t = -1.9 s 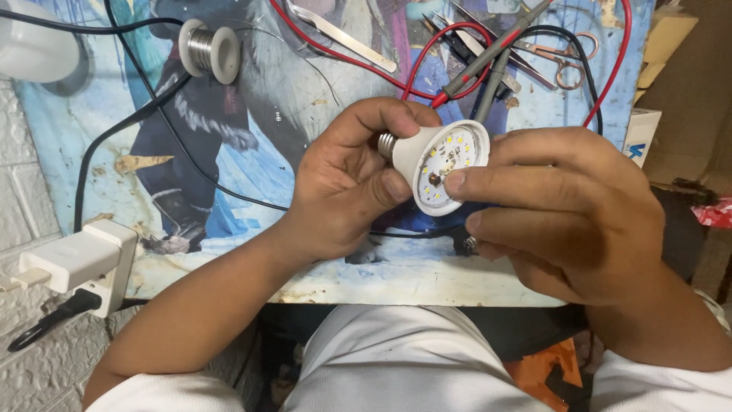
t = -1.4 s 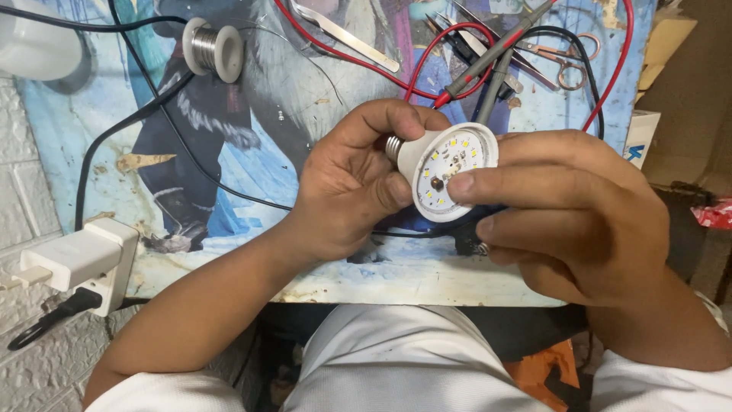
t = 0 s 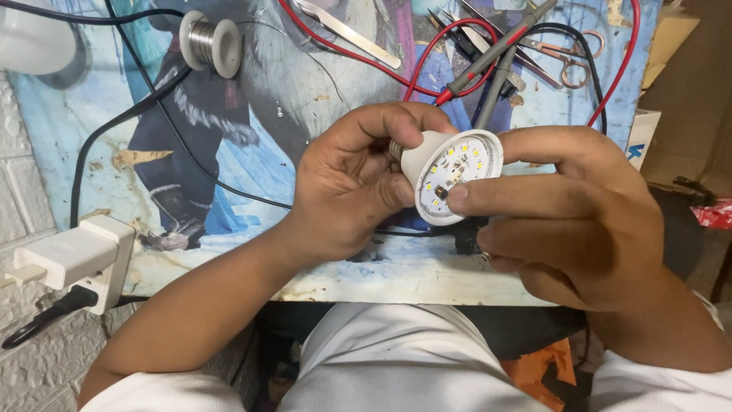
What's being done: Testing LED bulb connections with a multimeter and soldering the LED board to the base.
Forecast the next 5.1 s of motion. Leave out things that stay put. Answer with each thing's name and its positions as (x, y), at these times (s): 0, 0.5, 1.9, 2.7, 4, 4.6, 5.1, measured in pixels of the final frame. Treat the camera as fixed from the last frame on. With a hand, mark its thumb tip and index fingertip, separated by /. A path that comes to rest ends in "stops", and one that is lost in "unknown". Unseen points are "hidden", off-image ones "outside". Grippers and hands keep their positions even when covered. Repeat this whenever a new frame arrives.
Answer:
white LED bulb body with exposed board: (450, 173) (454, 178) (457, 181) (455, 172) (464, 179) (465, 187) (463, 180)
small cylindrical capacitor: (485, 255) (530, 249) (535, 249) (477, 245) (523, 268) (506, 270) (506, 263)
left hand: (410, 186)/(417, 143) (412, 189)/(416, 144) (414, 191)/(421, 149) (415, 188)/(423, 144) (418, 194)/(425, 148) (422, 198)/(423, 155) (425, 197)/(423, 151)
right hand: (501, 223)/(490, 239) (548, 225)/(533, 235) (551, 209)/(544, 237) (499, 215)/(498, 229) (522, 238)/(544, 244) (520, 220)/(530, 207) (518, 239)/(526, 239)

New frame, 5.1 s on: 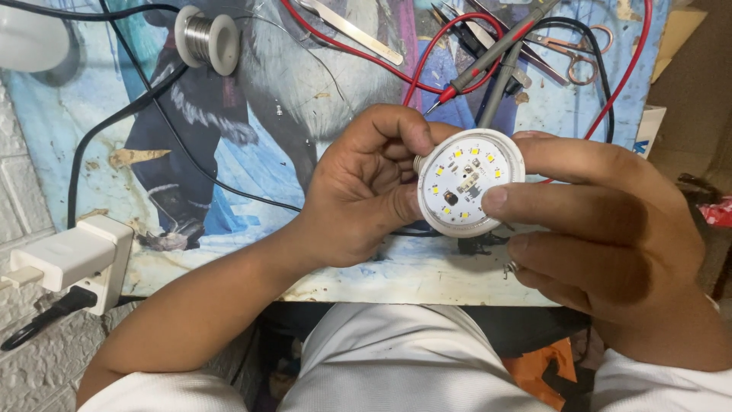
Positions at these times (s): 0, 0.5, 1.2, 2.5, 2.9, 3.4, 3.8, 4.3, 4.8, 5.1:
white LED bulb body with exposed board: (469, 182) (472, 180) (470, 180) (458, 180) (457, 180) (455, 178) (451, 180) (457, 168) (415, 105) (415, 132)
small cylindrical capacitor: (512, 267) (513, 264) (509, 269) (516, 294) (513, 298) (508, 302) (500, 308) (495, 294) (539, 158) (480, 143)
left hand: (430, 200)/(428, 152) (433, 203)/(427, 154) (428, 203)/(428, 148) (408, 190)/(440, 136) (411, 191)/(442, 132) (408, 185)/(443, 129) (405, 179)/(443, 128) (398, 159)/(448, 124) (401, 123)/(420, 81) (403, 144)/(417, 123)
right hand: (525, 243)/(533, 242) (522, 234)/(535, 239) (519, 241)/(530, 238) (519, 256)/(542, 267) (519, 266)/(541, 271) (499, 271)/(530, 280) (501, 278)/(521, 285) (497, 278)/(511, 269) (542, 146)/(541, 152) (486, 135)/(488, 129)

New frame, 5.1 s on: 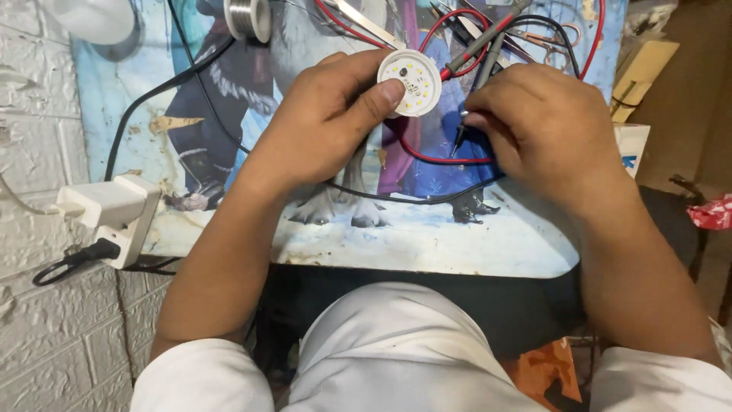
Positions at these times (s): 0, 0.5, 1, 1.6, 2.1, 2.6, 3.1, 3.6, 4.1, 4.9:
white LED bulb body with exposed board: (408, 85) (397, 87) (399, 85) (404, 89) (397, 84) (436, 97) (434, 99) (381, 126) (377, 131) (367, 129)
small cylindrical capacitor: (464, 114) (448, 114) stops
left hand: (398, 86)/(411, 83) (387, 79)/(399, 52) (386, 80)/(400, 43) (394, 87)/(410, 45) (388, 84)/(403, 33) (410, 122)/(408, 40) (448, 131)/(421, 76) (349, 132)/(400, 101) (350, 122)/(393, 110) (283, 117)/(294, 97)
right hand: (470, 108)/(471, 103) (461, 107)/(457, 102) (524, 52)/(527, 55) outside outside outside (558, 4)/(583, 8) (561, 9)/outside (560, 13)/(594, 4) (567, 9)/outside

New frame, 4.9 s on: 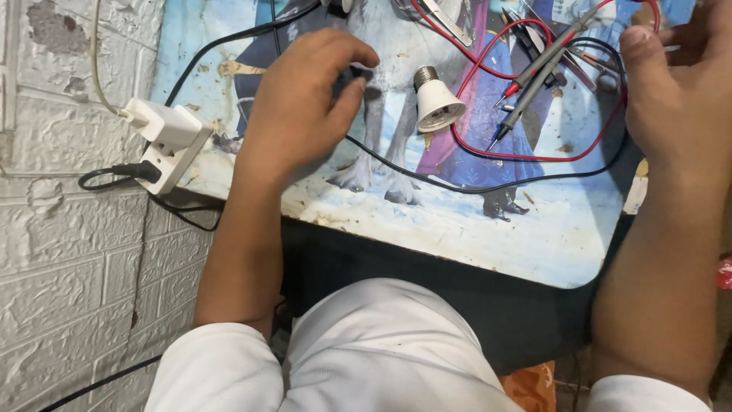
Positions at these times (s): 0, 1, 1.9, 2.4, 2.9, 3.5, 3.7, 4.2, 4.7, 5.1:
white LED bulb body with exposed board: (436, 102) (436, 102) (436, 102) (436, 102) (436, 102) (436, 102) (436, 102) (436, 102) (438, 102) (446, 127)
yellow-handled soldering iron: hidden hidden (562, 93) (659, 195) (596, 175) (521, 141) (519, 141) (551, 185) (545, 188) (554, 186)
spool of solder wire: (340, 5) (340, 5) (340, 5) (340, 5) (355, 32) (374, 65) (376, 68) (363, 68) (358, 57) (360, 56)
right hand: (635, 33)/(663, 7) (667, 20)/(698, 9) (517, 82)/(588, 56) (571, 260)/(607, 214) (529, 209)/(549, 199) (448, 173)/(480, 181) (456, 165)/(484, 181) (526, 228)/(534, 189) (511, 234)/(523, 197) (515, 234)/(530, 196)

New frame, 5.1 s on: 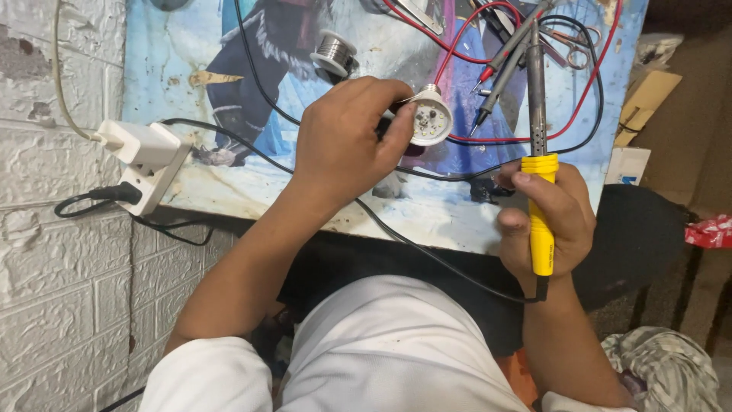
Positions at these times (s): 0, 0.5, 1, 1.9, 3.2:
white LED bulb body with exposed board: (427, 118) (448, 123) (477, 146) (462, 165) (471, 162)
yellow-handled soldering iron: (540, 167) (557, 163) (560, 155) (532, 159) (550, 159)
spool of solder wire: (333, 54) (345, 58) (374, 69) (370, 95) (252, 64)
left hand: (409, 106)/(406, 96) (432, 106)/(432, 96) (459, 157)/(457, 144) (451, 181)/(449, 170) outside
right hand: (506, 219)/(517, 179) (514, 210)/(528, 179) (492, 182)/(525, 177) (486, 179)/(504, 179) (498, 174)/(519, 178)

